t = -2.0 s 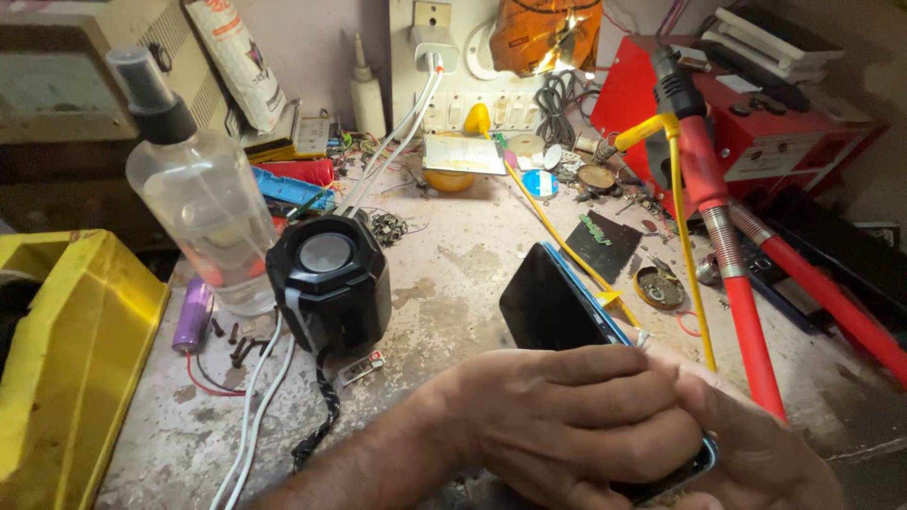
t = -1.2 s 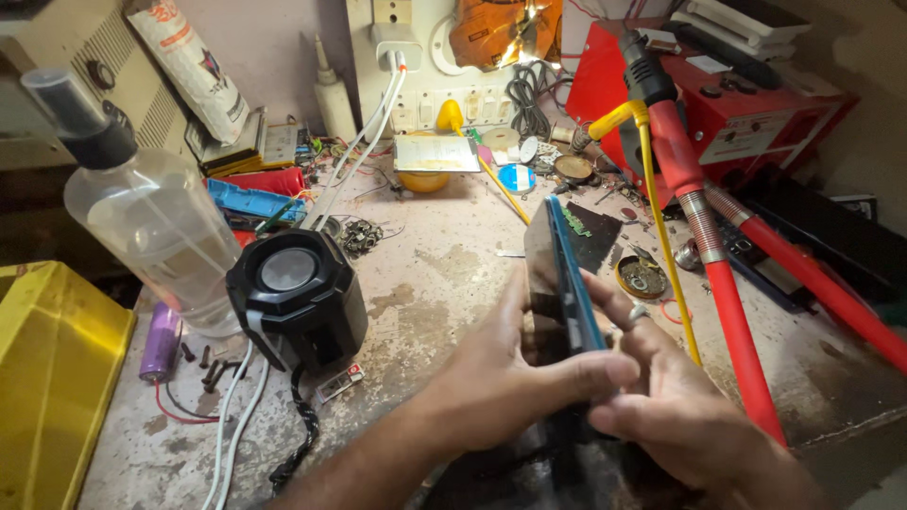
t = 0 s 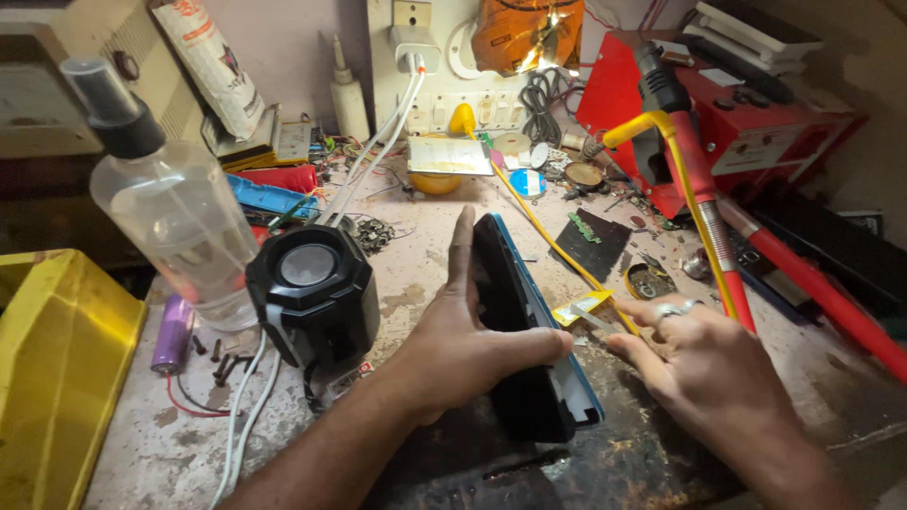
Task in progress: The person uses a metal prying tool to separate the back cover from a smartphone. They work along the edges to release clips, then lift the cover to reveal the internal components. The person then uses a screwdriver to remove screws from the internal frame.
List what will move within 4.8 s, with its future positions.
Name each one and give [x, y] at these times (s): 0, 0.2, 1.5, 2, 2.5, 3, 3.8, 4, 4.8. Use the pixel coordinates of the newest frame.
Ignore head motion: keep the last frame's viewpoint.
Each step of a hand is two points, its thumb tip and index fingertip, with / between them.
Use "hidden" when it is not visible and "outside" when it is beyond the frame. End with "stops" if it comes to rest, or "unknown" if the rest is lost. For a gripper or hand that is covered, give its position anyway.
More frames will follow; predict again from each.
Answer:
black smartphone body: [522, 333] [522, 334] [501, 357] stops
flat metal prying tool: [602, 327] [611, 332] [681, 370] [681, 411] [659, 420] [637, 358] [587, 474] [586, 453] [691, 404]
left hand: [562, 348]/[451, 221] [565, 346]/[471, 222] [503, 411]/[502, 299] [495, 411]/[504, 304] [495, 410]/[505, 305] [508, 413]/[519, 298] [491, 417]/[509, 310] [492, 416]/[506, 312] [490, 411]/[512, 304]
right hand: [607, 336]/[627, 304] [608, 326]/[626, 320] [638, 378]/[636, 368] [634, 412]/[635, 400] [636, 417]/[611, 399] [606, 389]/[608, 379] [588, 444]/[580, 416] [585, 455]/[573, 416] [639, 413]/[639, 393]

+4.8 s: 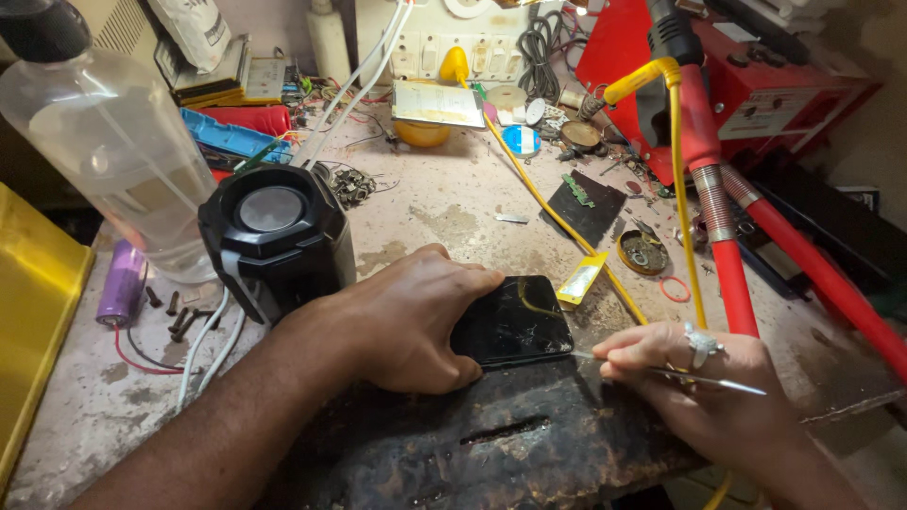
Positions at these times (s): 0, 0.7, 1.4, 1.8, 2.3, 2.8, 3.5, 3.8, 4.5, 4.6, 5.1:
black smartphone body: [479, 326] [481, 331] [480, 329] [481, 327] [482, 327] [480, 326] [498, 313] [499, 301] [477, 269] [477, 261] [495, 254]
blue phone back cover: hidden hidden hidden hidden hidden hidden [505, 347] [510, 330] [500, 267] [499, 261] [514, 248]
flat metal prying tool: [672, 374] [667, 422] [641, 425] [637, 372] [628, 348] [609, 392] [629, 395] [664, 368] [563, 310] [555, 305] [555, 305]
left hand: [470, 375]/[498, 268] [470, 380]/[500, 277] [468, 377]/[494, 277] [474, 376]/[502, 270] [471, 376]/[507, 272] [468, 376]/[498, 272] [494, 357]/[508, 263] [501, 334]/[513, 262] [499, 233]/[501, 258] [499, 231]/[513, 230] [516, 256]/[498, 198]
right hand: [619, 381]/[621, 362] [603, 402]/[612, 393] [609, 409]/[598, 388] [597, 376]/[594, 368] [577, 372]/[585, 355] [616, 421]/[599, 394] [610, 400]/[620, 387] [633, 338]/[639, 332] [582, 288]/[609, 292] [574, 288]/[591, 265] [515, 314]/[515, 246]

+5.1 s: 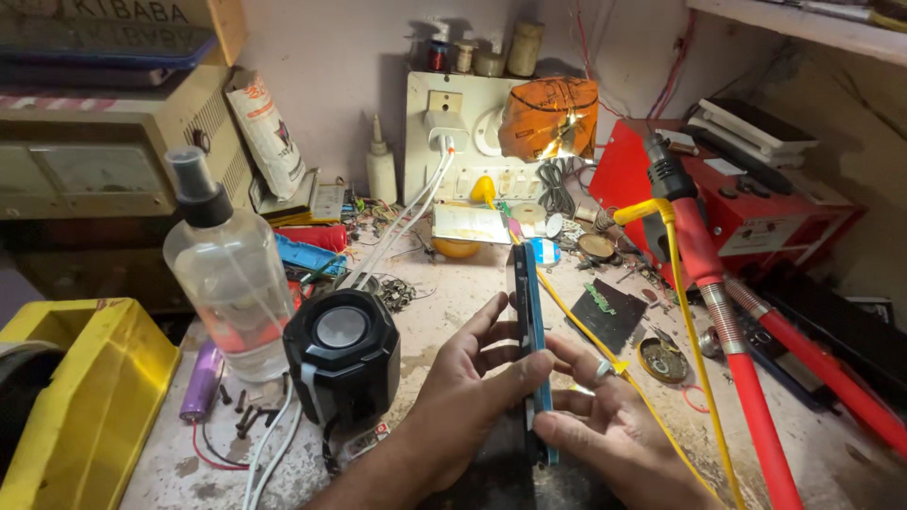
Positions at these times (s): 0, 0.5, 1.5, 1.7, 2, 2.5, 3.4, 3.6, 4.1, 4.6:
black smartphone body: [522, 354] [527, 351] [514, 360] [507, 360] [498, 358] [513, 381] [551, 357] [663, 322] [613, 377] [533, 435]
blue phone back cover: [540, 351] [547, 350] [570, 346] [570, 345] [574, 347] [585, 301] [592, 302] stops
left hand: [542, 360]/[523, 301] [551, 379]/[518, 294] [525, 358]/[537, 309] [514, 358]/[525, 322] [500, 353]/[516, 317] [504, 366]/[522, 340] [551, 367]/[552, 301] [566, 393]/[554, 339] [536, 367]/[528, 294] outside/[562, 369]
right hand: [542, 416]/[540, 345] [554, 438]/[552, 352] [610, 394]/[584, 355] [599, 387]/[574, 352] [592, 382]/[579, 347] [594, 317]/[605, 272] [541, 429]/[557, 341] [678, 366]/[639, 331] [653, 473]/[633, 389] [555, 490]/[565, 392]

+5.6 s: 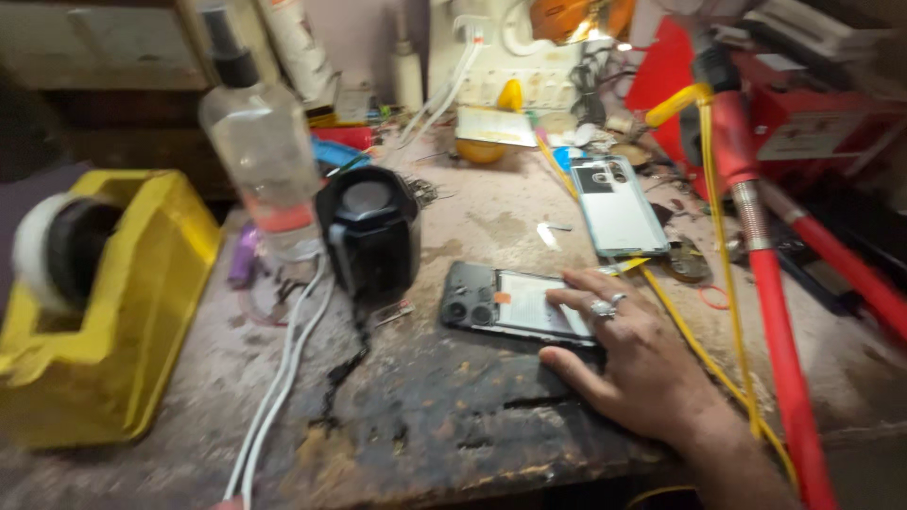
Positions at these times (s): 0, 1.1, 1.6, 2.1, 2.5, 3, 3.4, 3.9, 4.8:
small orange screwdriver: hidden hidden hidden hidden hidden [328, 466] [664, 274] [617, 229] [616, 240]
left hand: [331, 459]/[331, 405] outside/[173, 501] outside outside outside [345, 424]/[309, 403] [594, 348]/[578, 241] [554, 374]/[531, 306] [516, 349]/[536, 314]

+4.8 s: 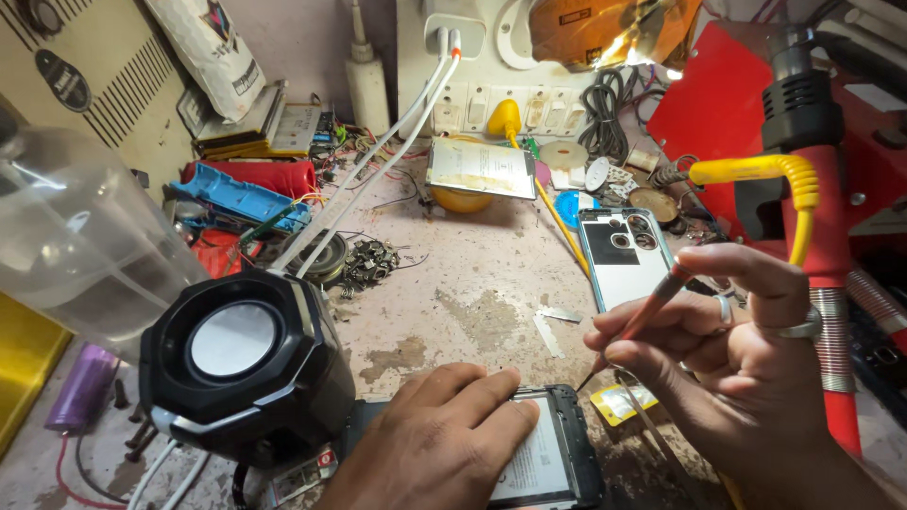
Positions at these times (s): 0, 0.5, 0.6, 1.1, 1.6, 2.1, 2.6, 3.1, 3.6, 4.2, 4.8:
black smartphone body: [489, 453] [489, 453] [489, 453] [489, 453] [489, 453] [489, 453] [489, 453] [489, 453] [477, 438] [461, 431] [461, 431]
small orange screwdriver: [636, 323] [638, 338] [645, 333] [634, 295] [614, 290] [616, 289] [613, 283] [610, 287] [601, 298] [606, 295] [618, 283]
left hand: [499, 449]/[527, 399] [513, 468]/[530, 411] [513, 470]/[532, 416] [555, 402]/[532, 404] [537, 378]/[530, 395] [526, 365]/[525, 370] [533, 383]/[535, 380] [520, 374]/[522, 359] [494, 334]/[488, 327] [482, 280]/[495, 246] [483, 309]/[505, 278]
right hand: [628, 357]/[690, 267] [619, 378]/[682, 286] [626, 357]/[707, 283] [616, 321]/[679, 230] [594, 315]/[645, 225] [596, 312]/[643, 222] [591, 312]/[638, 222] [591, 305]/[642, 217] [583, 328]/[632, 231] [587, 326]/[646, 233] [597, 307]/[651, 213]

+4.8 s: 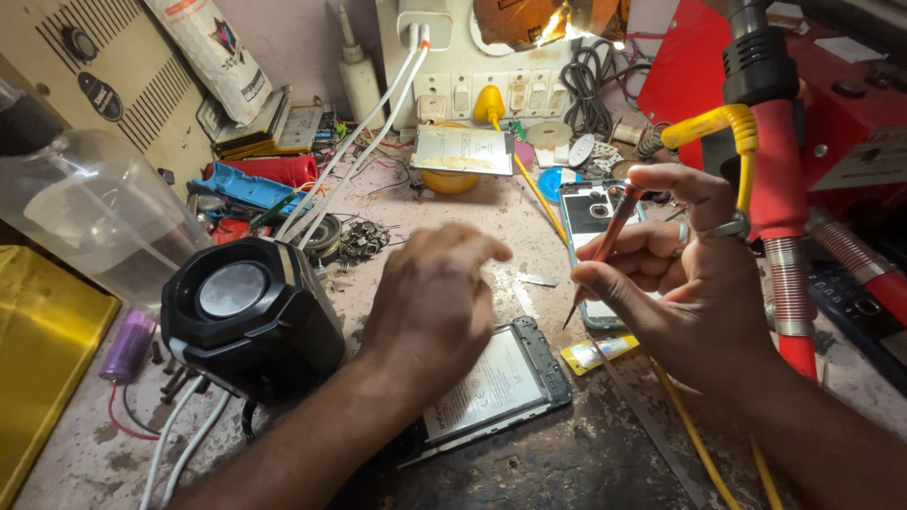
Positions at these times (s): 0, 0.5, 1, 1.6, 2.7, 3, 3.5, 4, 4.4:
small orange screwdriver: [602, 252] [597, 265] [597, 287] [600, 293] [595, 295] [589, 288] [580, 280] [580, 272] [675, 208]
left hand: [479, 285]/[500, 256] [544, 473]/[506, 342] [558, 490]/[511, 356] [557, 500]/[500, 370] [530, 347]/[554, 344] [525, 347]/[550, 344] [552, 353]/[549, 346] [550, 350]/[549, 341] [535, 339]/[537, 343]
right hand: [584, 276]/[631, 183] [583, 292]/[629, 206] [585, 327]/[634, 237] [571, 342]/[638, 257] [586, 314]/[637, 238] [584, 312]/[611, 240] [579, 307]/[596, 225] [582, 302]/[597, 218] [646, 235]/[749, 150]

